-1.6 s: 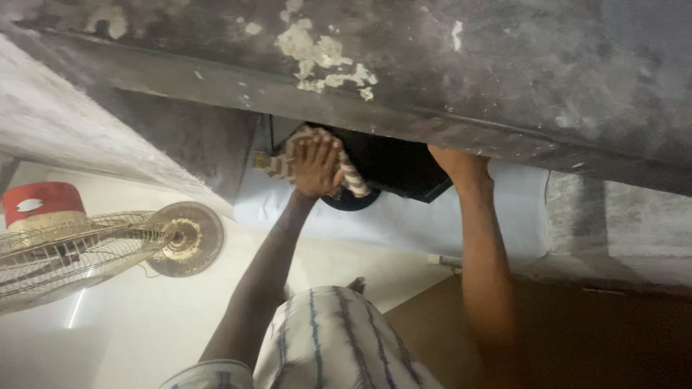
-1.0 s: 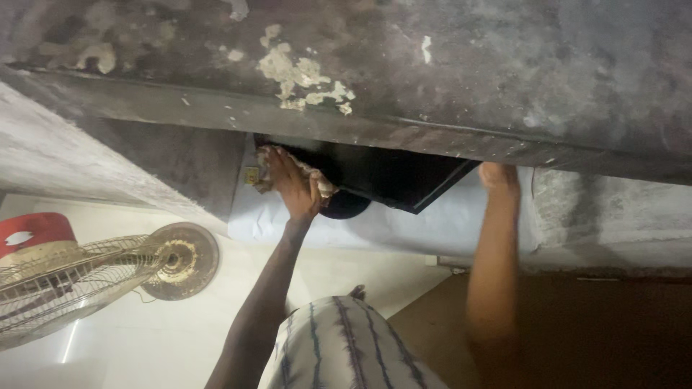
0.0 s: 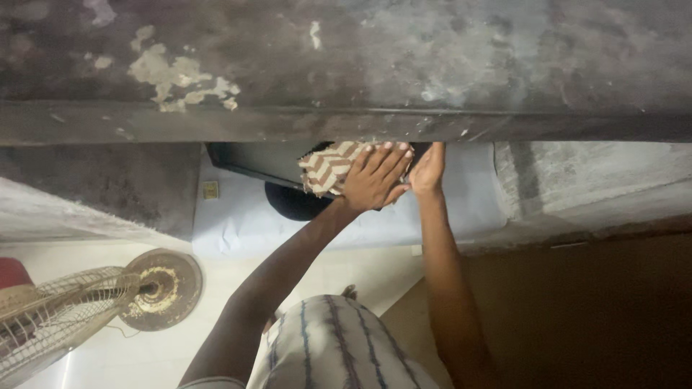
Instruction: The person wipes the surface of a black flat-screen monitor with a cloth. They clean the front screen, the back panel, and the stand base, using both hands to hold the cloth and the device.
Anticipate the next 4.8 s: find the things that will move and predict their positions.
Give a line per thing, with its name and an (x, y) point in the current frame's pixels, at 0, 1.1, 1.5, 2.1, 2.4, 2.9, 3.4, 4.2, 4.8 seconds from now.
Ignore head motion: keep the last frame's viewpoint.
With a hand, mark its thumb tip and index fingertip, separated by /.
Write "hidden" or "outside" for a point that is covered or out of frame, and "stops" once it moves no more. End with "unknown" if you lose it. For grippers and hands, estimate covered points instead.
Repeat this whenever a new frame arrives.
brown and white zigzag cloth: (337, 168) (322, 207) (320, 205) (300, 194) (290, 198) (296, 194) (286, 186) (315, 202) (314, 187)
black flat-screen monitor: (314, 160) (317, 170) (318, 168) (317, 169) (317, 170) (298, 173) stops
left hand: (408, 185)/(407, 151) (357, 225)/(365, 206) (352, 222)/(355, 202) (302, 196)/(298, 184) (281, 196)/(273, 186) (291, 205)/(286, 189) (286, 198)/(283, 177) (319, 228)/(318, 207) (323, 206)/(323, 188)
right hand: (441, 135)/(428, 119) (423, 166)/(414, 149) (394, 186)/(394, 171) (393, 189)/(401, 176) (392, 195)/(403, 178) (333, 227)/(340, 216) (301, 207)/(291, 187) (324, 225)/(324, 210) (329, 202)/(329, 189)

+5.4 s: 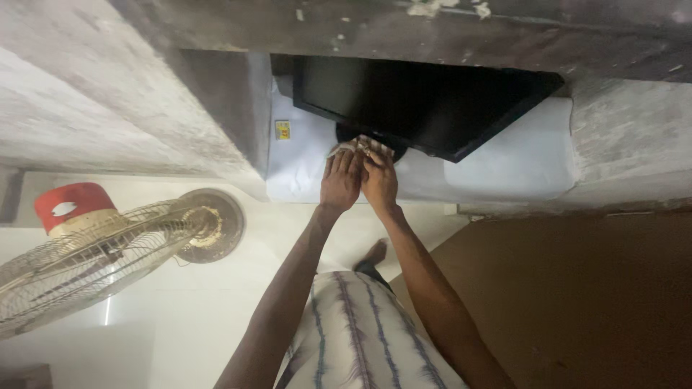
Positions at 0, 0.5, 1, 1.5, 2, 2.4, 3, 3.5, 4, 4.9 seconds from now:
brown and white zigzag cloth: (362, 148) (348, 140) (350, 135) (356, 138) (362, 140) (372, 150) (374, 147) (397, 149) (377, 154) (347, 147)
left hand: (359, 174)/(357, 151) (349, 163)/(346, 142) (349, 146)/(350, 133) (346, 138)/(342, 130) (358, 162)/(358, 141) (364, 175)/(371, 161) (358, 173)/(348, 148) (360, 179)/(349, 149) (355, 172)/(341, 144) (346, 165)/(334, 140)
right hand: (365, 168)/(364, 156) (353, 166)/(354, 149) (354, 159)/(354, 139) (354, 153)/(353, 145) (364, 170)/(365, 144) (371, 176)/(377, 155) (376, 154)/(390, 148) (388, 139)/(393, 141) (379, 165)/(387, 149) (345, 169)/(345, 136)

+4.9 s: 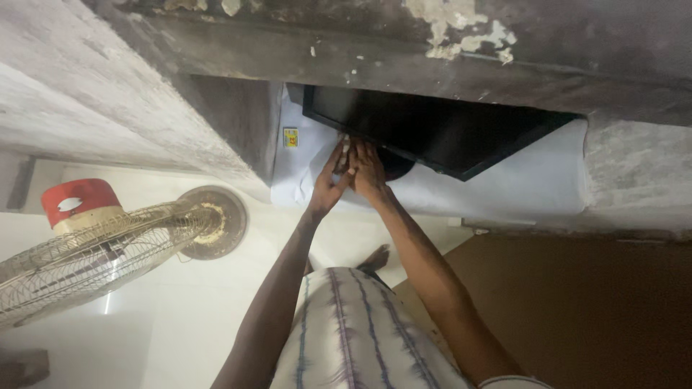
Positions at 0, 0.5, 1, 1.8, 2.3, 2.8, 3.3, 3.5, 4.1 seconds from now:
brown and white zigzag cloth: (353, 151) (410, 182) (409, 165) (337, 149) (319, 145) (314, 114) (296, 121) (307, 153) (309, 162)
black flat-screen monitor: (430, 128) (430, 128) (432, 132) (412, 120) (407, 112) (407, 104) (402, 109) (401, 110) (413, 107)
left hand: (350, 171)/(340, 145) (346, 161)/(347, 149) (325, 127)/(339, 120) (306, 146)/(331, 145) (286, 129)/(299, 121) (289, 138)/(311, 130) (276, 153)/(293, 135) (278, 152)/(307, 150) (291, 169)/(302, 167)
right hand: (349, 173)/(352, 141) (418, 192)/(424, 175) (412, 180)/(417, 164) (337, 162)/(336, 148) (317, 160)/(316, 143) (319, 130)/(316, 113) (306, 133)/(316, 111) (306, 165)/(322, 145) (311, 180)/(332, 153)

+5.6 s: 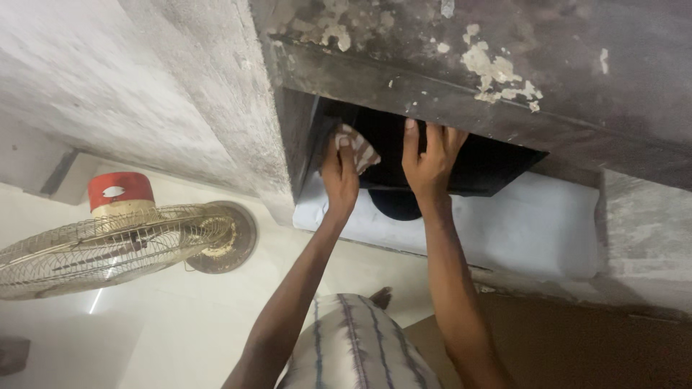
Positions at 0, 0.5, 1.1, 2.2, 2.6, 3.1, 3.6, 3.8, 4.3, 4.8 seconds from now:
brown and white zigzag cloth: (355, 149) (354, 136) (346, 190) (351, 178) (345, 196) (358, 214) (409, 192) (379, 195) (350, 196) (433, 202)
black flat-screen monitor: (438, 153) (434, 165) (430, 162) (435, 165) (436, 164) (428, 163) (428, 163) (428, 163) (424, 164) (414, 169)
left hand: (345, 142)/(350, 133) (348, 126)/(355, 120) (338, 183)/(344, 186) (351, 173)/(342, 166) (343, 190)/(337, 181) (351, 203)/(354, 202) (335, 198)/(328, 191) (325, 192)/(313, 179) (337, 188)/(323, 175) (357, 190)/(346, 180)
right hand: (408, 124)/(421, 104) (403, 126)/(419, 105) (403, 123)/(424, 102) (408, 127)/(423, 108) (401, 131)/(420, 113) (374, 220)/(395, 202) (413, 201)/(420, 190) (386, 200)/(389, 187) (358, 199)/(356, 187) (436, 209)/(447, 196)

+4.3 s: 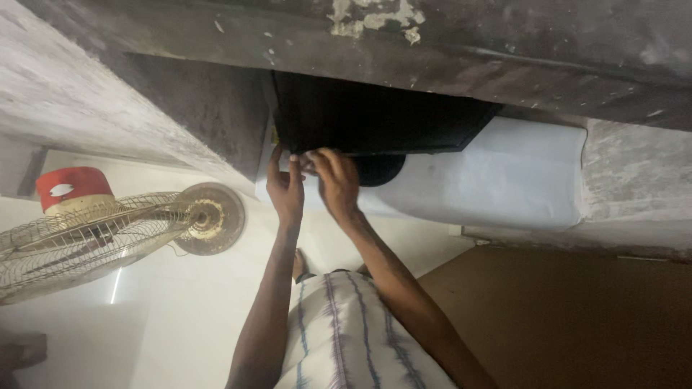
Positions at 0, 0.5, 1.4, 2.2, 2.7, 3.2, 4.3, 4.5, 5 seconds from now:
brown and white zigzag cloth: (310, 163) (403, 159) (358, 167) (307, 172) (392, 165) (437, 161) (434, 170) (435, 171) (446, 170)
black flat-screen monitor: (378, 117) (370, 124) (370, 124) (370, 124) (370, 124) (370, 124) (374, 131) stops
left hand: (294, 157)/(280, 144) (313, 156)/(299, 147) (303, 186)/(300, 178) (290, 185)/(276, 163) (330, 180)/(321, 163) (392, 174)/(391, 166) (416, 163)/(412, 168) stops
right hand: (320, 165)/(315, 153) (407, 165)/(416, 150) (359, 170)/(383, 158) (308, 171)/(316, 166) (393, 170)/(404, 163) (439, 167)/(449, 163) (432, 171)/(451, 156) (436, 170)/(454, 155) (458, 165)/(476, 151)

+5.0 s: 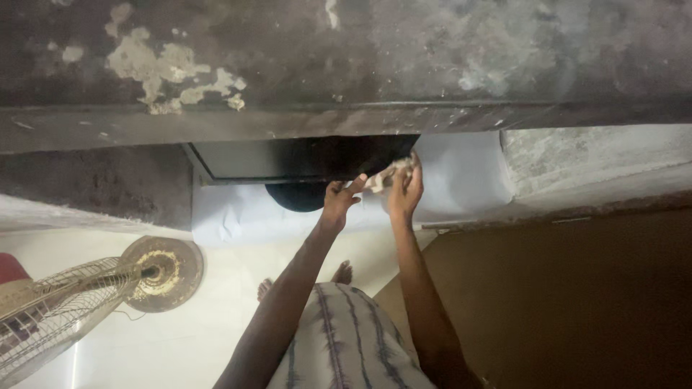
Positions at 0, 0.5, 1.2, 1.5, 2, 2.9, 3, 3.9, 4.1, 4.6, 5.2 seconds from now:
brown and white zigzag cloth: (390, 176) (395, 143) (387, 161) (381, 182) (399, 180) (329, 150) (308, 152) (241, 124) (253, 119) (294, 123) (351, 134)
black flat-screen monitor: (299, 158) (302, 155) (294, 161) (298, 160) (305, 152) (321, 143) (324, 138) (333, 127) (336, 131) (313, 142) (304, 152)
left hand: (362, 180)/(362, 180) (362, 177)/(362, 182) (361, 180)/(360, 187) (360, 180)/(361, 189) (362, 178)/(360, 186) (244, 187)/(262, 181) (237, 190)/(255, 180) (223, 181)/(232, 169) (231, 181)/(233, 170) (218, 142)/(191, 122) (266, 119)/(263, 105)
right hand: (400, 169)/(414, 152) (423, 114)/(431, 103) (409, 147)/(404, 147) (393, 172)/(385, 176) (421, 177)/(432, 175) (315, 156)/(339, 137) (292, 163)/(311, 141) (222, 139)/(211, 108) (231, 130)/(223, 100) (265, 126)/(268, 101) (310, 124)/(319, 104)

